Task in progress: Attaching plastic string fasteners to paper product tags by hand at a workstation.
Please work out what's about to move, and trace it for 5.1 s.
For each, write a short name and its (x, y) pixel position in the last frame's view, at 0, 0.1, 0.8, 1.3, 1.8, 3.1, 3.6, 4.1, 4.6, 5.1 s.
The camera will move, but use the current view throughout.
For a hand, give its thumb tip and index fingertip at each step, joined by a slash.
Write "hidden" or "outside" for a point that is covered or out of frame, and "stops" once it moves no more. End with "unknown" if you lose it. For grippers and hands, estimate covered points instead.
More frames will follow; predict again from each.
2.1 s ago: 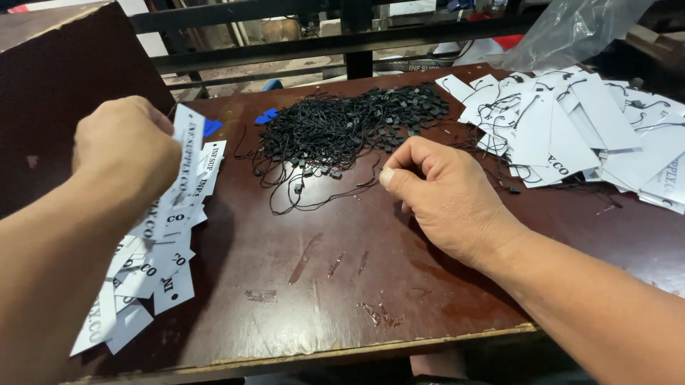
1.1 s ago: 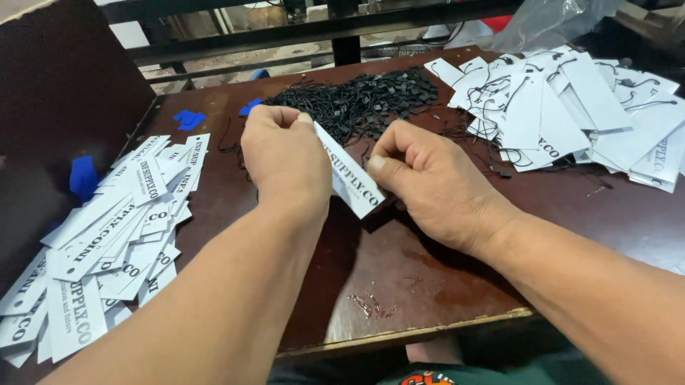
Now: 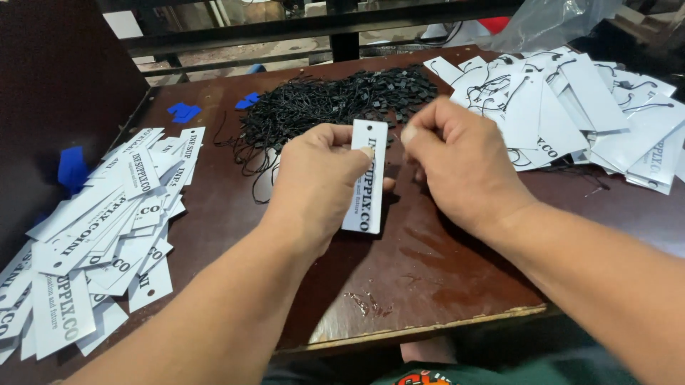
white printed paper tag: (366, 176) (371, 181) (374, 191) (380, 191) (383, 200) (396, 157) (408, 142) (456, 124) (480, 98) (504, 100)
black string fastener: hidden (399, 135) hidden hidden hidden (352, 131) (373, 126) (446, 85) (476, 63) hidden
left hand: (369, 157)/(376, 138) (369, 166)/(388, 141) (383, 142)/(395, 162) (385, 142)/(387, 155) (372, 147)/(372, 159) (311, 121)/(310, 132) (277, 124)/(270, 136) (281, 128)/(275, 136) (352, 144)/(346, 144) (349, 156)/(355, 158)
right hand: (410, 135)/(410, 149) (409, 141)/(404, 154) (397, 148)/(401, 166) (400, 147)/(396, 160) (389, 150)/(394, 174) (416, 162)/(403, 111) (433, 150)/(418, 135) (467, 136)/(481, 99) (484, 110)/(488, 78) (538, 88)/(541, 62)

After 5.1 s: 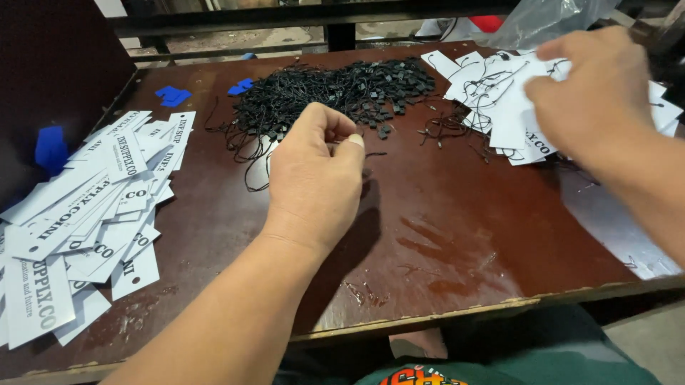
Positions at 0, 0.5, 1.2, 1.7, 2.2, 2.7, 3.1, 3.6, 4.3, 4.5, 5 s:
white printed paper tag: (505, 92) (530, 95) stops
black string fastener: hidden hidden hidden (403, 110) (388, 118) (400, 118) (380, 125) (381, 140) (393, 127) stops
left hand: (349, 143)/(355, 145) (371, 168)/(352, 161) (405, 169)/(387, 154) (370, 136)/(384, 137) (369, 113)/(376, 112) (368, 123)/(367, 133) (381, 125)/(386, 98) (374, 127)/(385, 99) (154, 146)/(81, 171) (149, 154)/(67, 168) (107, 151)/(118, 126)
right hand: (537, 83)/(540, 57) (390, 132)/(381, 128) (402, 134)/(405, 140) (422, 99)/(419, 108) (418, 108)/(411, 74) (427, 103)/(425, 122) (393, 139)/(388, 124) (382, 141)/(382, 145) (398, 138)/(396, 151) stops

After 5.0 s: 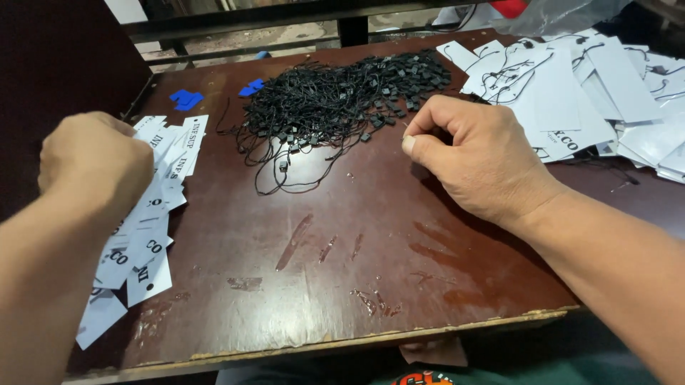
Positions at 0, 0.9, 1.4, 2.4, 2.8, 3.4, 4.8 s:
white printed paper tag: hidden (338, 145) (384, 174) (436, 150) (432, 161) (441, 166) (435, 148)
black string fastener: (407, 129) (404, 134) hidden hidden hidden hidden (414, 105)
left hand: (124, 160)/(134, 133) (325, 150)/(333, 122) (390, 170)/(402, 147) (420, 120)/(421, 116) (415, 111)/(419, 114) (415, 127)/(415, 123) (369, 115)/(367, 116)
right hand: (412, 141)/(411, 155) (414, 139)/(413, 151) (412, 137)/(411, 146) (424, 118)/(423, 137) (426, 116)/(426, 128) (423, 118)/(422, 135) (441, 118)/(442, 136)

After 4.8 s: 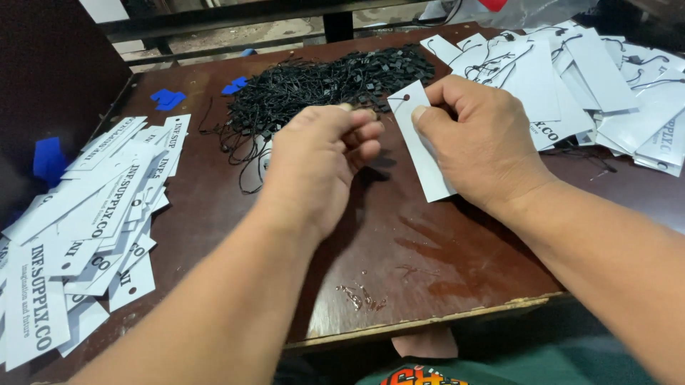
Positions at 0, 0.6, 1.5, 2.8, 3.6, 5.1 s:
white printed paper tag: (420, 142) (431, 134) (515, 53) (564, 69) stops
black string fastener: (394, 99) (415, 102) (519, 26) (560, 52) stops
black string fastener: hidden hidden hidden hidden (437, 113) (397, 166)
left hand: (353, 111)/(351, 111) (310, 114)/(304, 126) (350, 120)/(357, 125) (346, 118)/(352, 119) (385, 133)/(394, 135) (364, 153)/(377, 80)
right hand: (424, 112)/(426, 130) (451, 113)/(442, 78) (508, 59)/(538, 10) (400, 134)/(411, 135) (490, 78)/(475, 93) (423, 119)/(421, 90)

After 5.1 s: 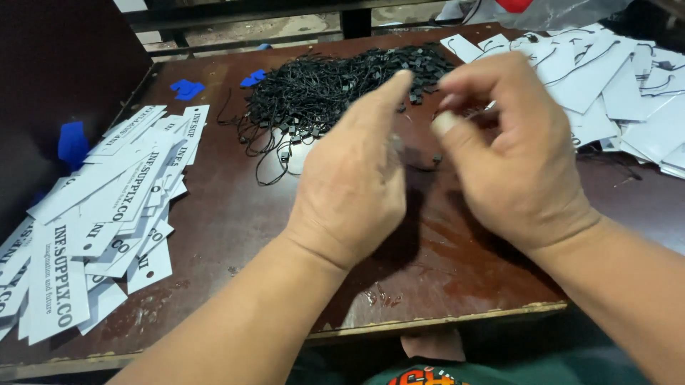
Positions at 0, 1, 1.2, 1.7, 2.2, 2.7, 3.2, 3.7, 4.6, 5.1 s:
black string fastener: (420, 165) hidden hidden (419, 152) (432, 163) (420, 168) (416, 148) (412, 150) (417, 140) (423, 131)
left hand: (386, 151)/(404, 76) (498, 229)/(452, 81) (488, 200)/(445, 83) (414, 153)/(412, 146) (432, 156)/(420, 164) (418, 154)/(417, 160) (403, 142)/(398, 160) (413, 126)/(391, 176) (110, 141)/(75, 162) (372, 130)/(383, 125)
right hand: (448, 118)/(449, 88) (439, 129)/(450, 129) (452, 140)/(443, 134) (430, 148)/(423, 149) (430, 148)/(419, 147) (429, 161)/(425, 151) (429, 139)/(419, 144) (414, 155)/(414, 152) (428, 142)/(427, 164) (440, 133)/(439, 144)

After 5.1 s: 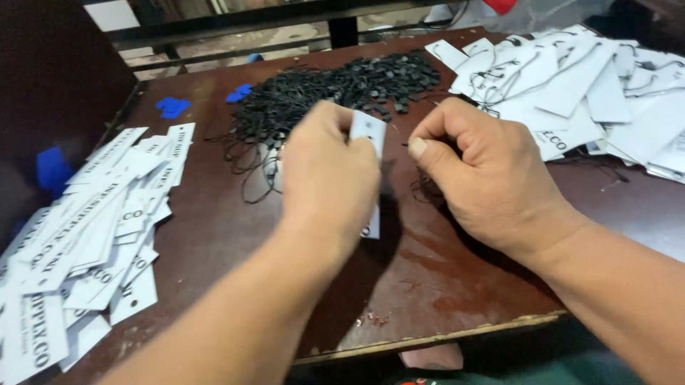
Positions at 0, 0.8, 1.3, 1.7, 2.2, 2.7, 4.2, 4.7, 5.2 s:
white printed paper tag: (369, 173) (390, 205) (425, 212) (448, 202) (442, 208) (428, 193) (475, 140) (491, 138) (488, 131)
black string fastener: (406, 144) (418, 178) (399, 134) (390, 136) (380, 138) (370, 140) (456, 104) (450, 114) (474, 93)
left hand: (355, 144)/(367, 138) (406, 163)/(414, 153) (397, 153)/(399, 162) (391, 150)/(386, 166) (385, 150)/(381, 164) (322, 119)/(323, 131) (356, 167)/(351, 188) (348, 170)/(349, 188) (346, 164)/(349, 164)
right hand: (422, 146)/(422, 157) (417, 150)/(419, 163) (410, 151)/(415, 164) (412, 155)/(401, 172) (410, 170)/(394, 171) (425, 163)/(406, 156) (495, 111)/(498, 99) (511, 114)/(529, 75) (498, 114)/(514, 80)

